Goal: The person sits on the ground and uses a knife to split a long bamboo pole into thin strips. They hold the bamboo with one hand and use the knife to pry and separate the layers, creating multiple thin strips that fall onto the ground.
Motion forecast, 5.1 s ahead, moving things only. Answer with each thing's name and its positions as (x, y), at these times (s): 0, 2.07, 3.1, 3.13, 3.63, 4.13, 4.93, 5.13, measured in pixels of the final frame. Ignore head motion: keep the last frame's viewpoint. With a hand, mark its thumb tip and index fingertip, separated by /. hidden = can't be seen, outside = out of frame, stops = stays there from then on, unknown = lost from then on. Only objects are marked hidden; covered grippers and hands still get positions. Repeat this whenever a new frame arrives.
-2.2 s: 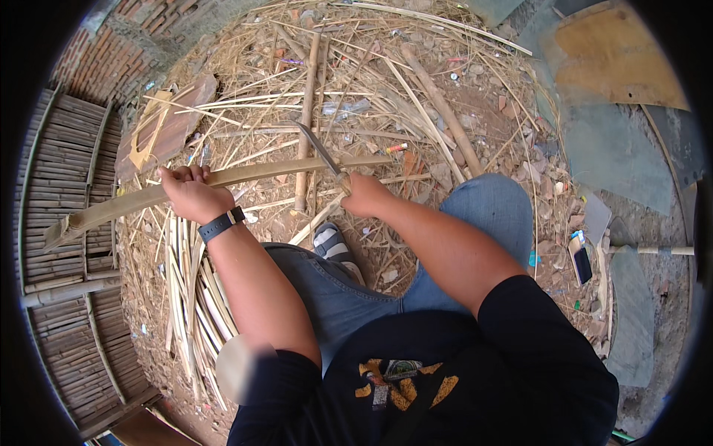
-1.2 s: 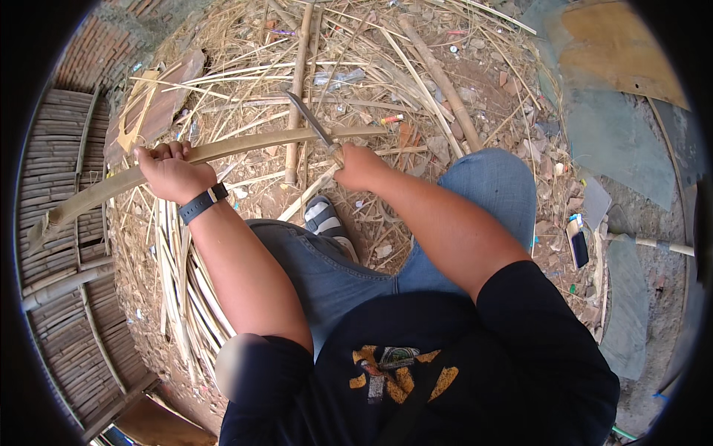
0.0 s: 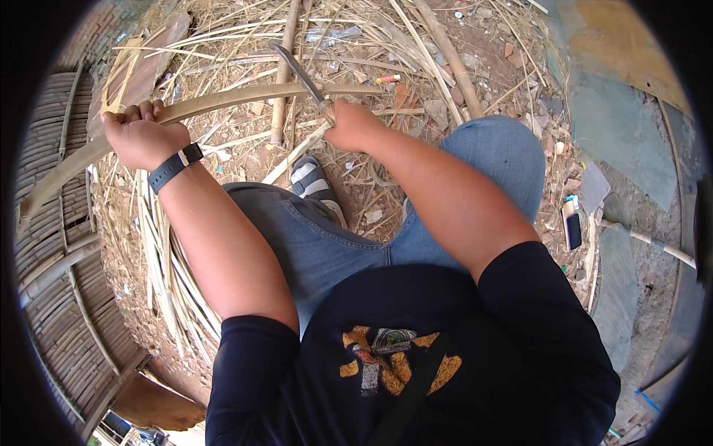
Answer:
long flat bamboo slat: (178, 110) (183, 106) (184, 107) (184, 107) (187, 106) (183, 110) (170, 117) (152, 109)
curved knife with wooden handle: (306, 84) (280, 85) (271, 89) (271, 89) (315, 82) (285, 87) (310, 81) (287, 66)
left hand: (108, 115)/(125, 117) (107, 118)/(129, 118) (110, 117)/(131, 118) (110, 116)/(131, 116) (113, 115)/(135, 116) (110, 120)/(132, 121) (89, 138)/(113, 126) (60, 132)/(89, 125)
right hand: (333, 133)/(342, 115) (329, 132)/(334, 116) (323, 133)/(325, 115) (321, 134)/(324, 115) (340, 124)/(344, 107) (325, 131)/(330, 113) (342, 125)/(345, 109) (328, 118)/(333, 101)

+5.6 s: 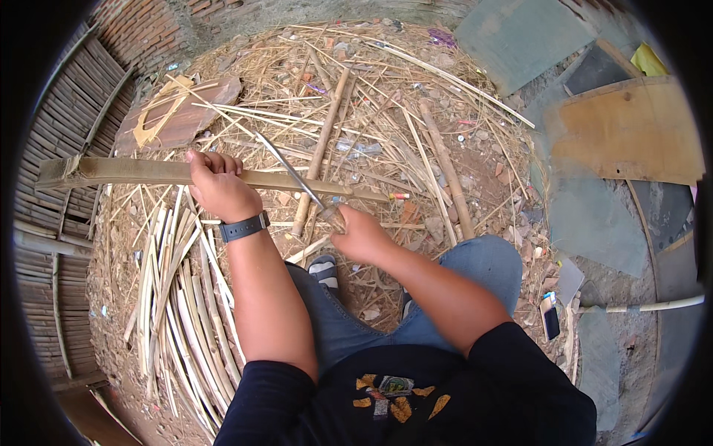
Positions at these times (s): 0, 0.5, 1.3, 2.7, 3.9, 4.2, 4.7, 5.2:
curved knife with wooden handle: (301, 182) (310, 185) (327, 186) (333, 179) (319, 181) (339, 182) (319, 180) (338, 182)
left hand: (188, 153)/(209, 167) (183, 155)/(203, 164) (170, 169)/(203, 169) (183, 160)/(202, 175) (185, 160)/(204, 175) (187, 156)/(206, 170) stops
right hand: (336, 237)/(342, 219) (336, 238)/(340, 223) (349, 235)/(355, 217) (345, 232)/(353, 220) (341, 235)/(349, 221) (346, 233)/(356, 221) (336, 233)/(346, 221) (342, 230)/(352, 221)

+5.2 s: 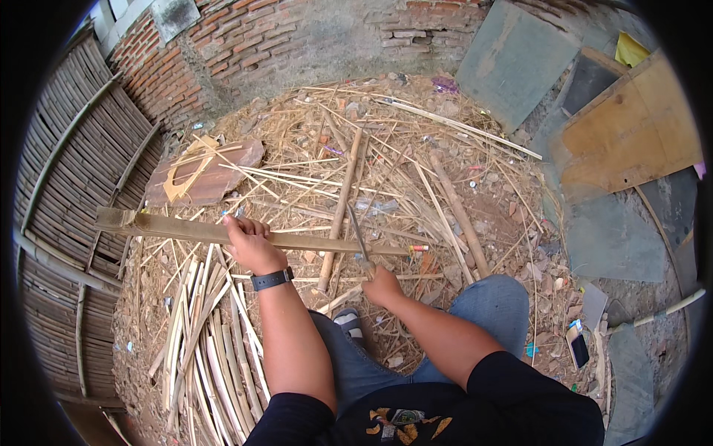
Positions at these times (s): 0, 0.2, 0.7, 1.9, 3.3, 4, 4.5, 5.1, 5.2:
curved knife with wooden handle: (360, 240) (349, 237) (343, 235) (354, 238) hidden (346, 235) stops

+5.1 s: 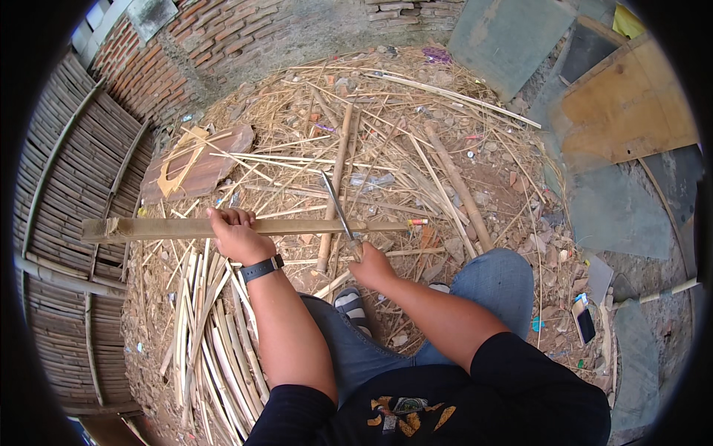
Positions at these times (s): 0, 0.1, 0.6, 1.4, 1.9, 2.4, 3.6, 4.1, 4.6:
curved knife with wooden handle: (341, 214) (341, 214) (340, 214) (346, 214) (335, 215) (347, 218) (349, 219) (356, 219) (313, 219)

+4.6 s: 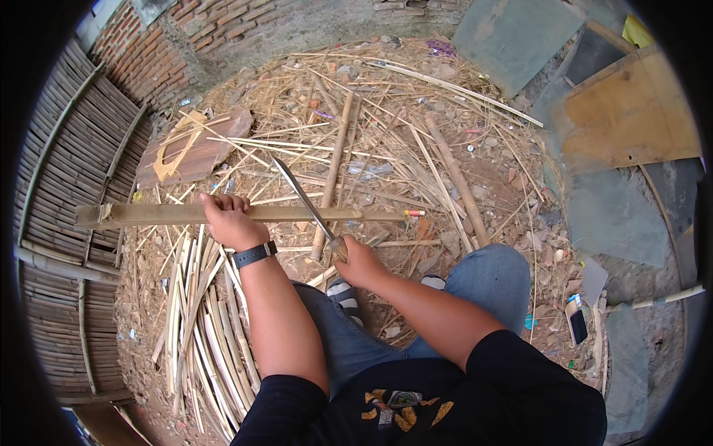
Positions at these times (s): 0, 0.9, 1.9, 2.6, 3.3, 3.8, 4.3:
curved knife with wooden handle: (310, 206) (343, 203) (355, 207) stops
right hand: (338, 263)/(345, 246) (350, 254)/(361, 243) stops

